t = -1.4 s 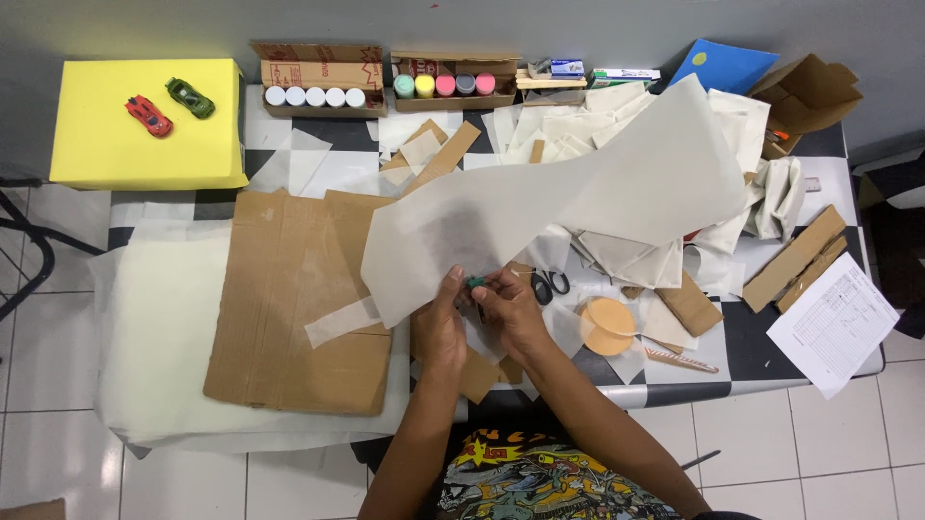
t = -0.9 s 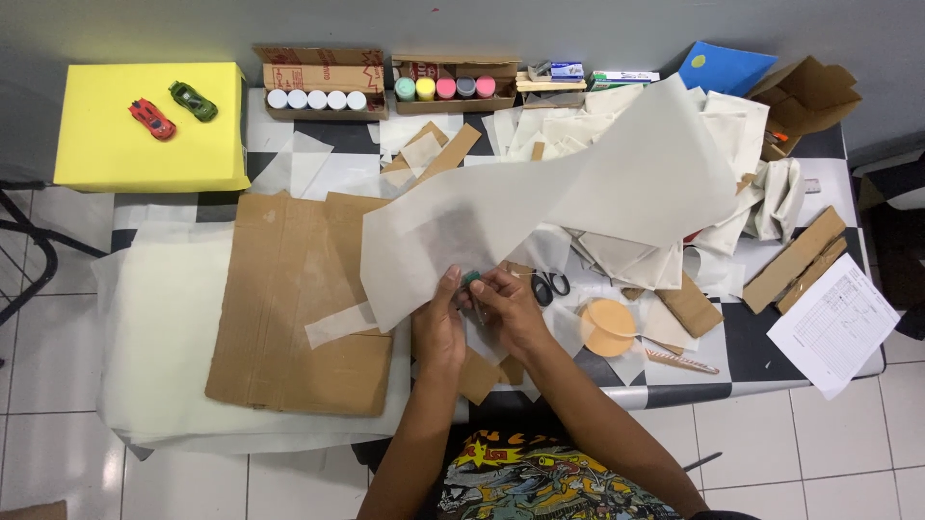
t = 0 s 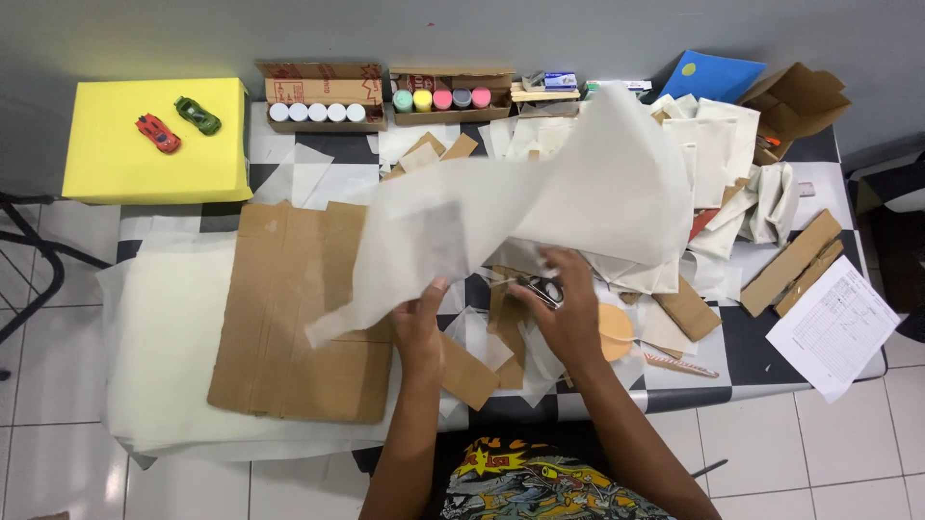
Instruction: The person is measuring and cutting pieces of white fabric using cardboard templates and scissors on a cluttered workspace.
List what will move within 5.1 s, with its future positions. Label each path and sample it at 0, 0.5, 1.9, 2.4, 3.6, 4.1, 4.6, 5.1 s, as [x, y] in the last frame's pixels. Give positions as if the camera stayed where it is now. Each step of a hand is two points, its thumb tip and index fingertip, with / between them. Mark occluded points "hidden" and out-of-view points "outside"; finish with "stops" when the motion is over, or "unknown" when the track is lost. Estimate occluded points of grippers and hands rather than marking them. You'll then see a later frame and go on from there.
large white fabric piece: [520, 202] [527, 259] [483, 282] [493, 280] [479, 230] [451, 209] [461, 208] [446, 230]
left hand: [442, 279]/[421, 262] [415, 275]/[382, 249] [179, 343]/[188, 321] [403, 280]/[393, 269] [399, 302]/[389, 302] [410, 297]/[416, 291] [421, 282]/[401, 284] [428, 298]/[443, 306]
right hand: [512, 289]/[537, 254] [515, 299]/[512, 284] [497, 333]/[498, 340] [517, 319]/[522, 332] [518, 280]/[516, 281] [502, 271]/[484, 252] [484, 271]/[481, 254] [536, 282]/[507, 263]

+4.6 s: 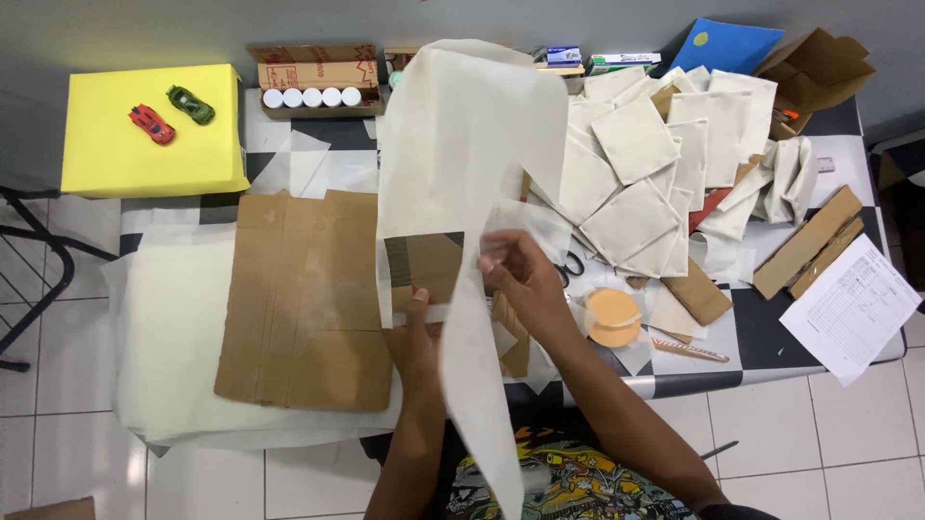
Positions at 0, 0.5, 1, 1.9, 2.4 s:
large white fabric piece: [462, 195] [448, 218] [444, 237] [483, 200] [502, 219]
black-handled scissors: [567, 269] [567, 269] [567, 269] [580, 277] [622, 283]
left hand: [422, 273]/[404, 274] [431, 288]/[447, 295] [420, 285]/[435, 287] [477, 294]/[444, 272] [484, 290]/[439, 256]
right hand: [487, 261]/[485, 242] [540, 271]/[511, 252] [605, 302]/[606, 292] [565, 285]/[570, 260] [618, 303]/[613, 277]

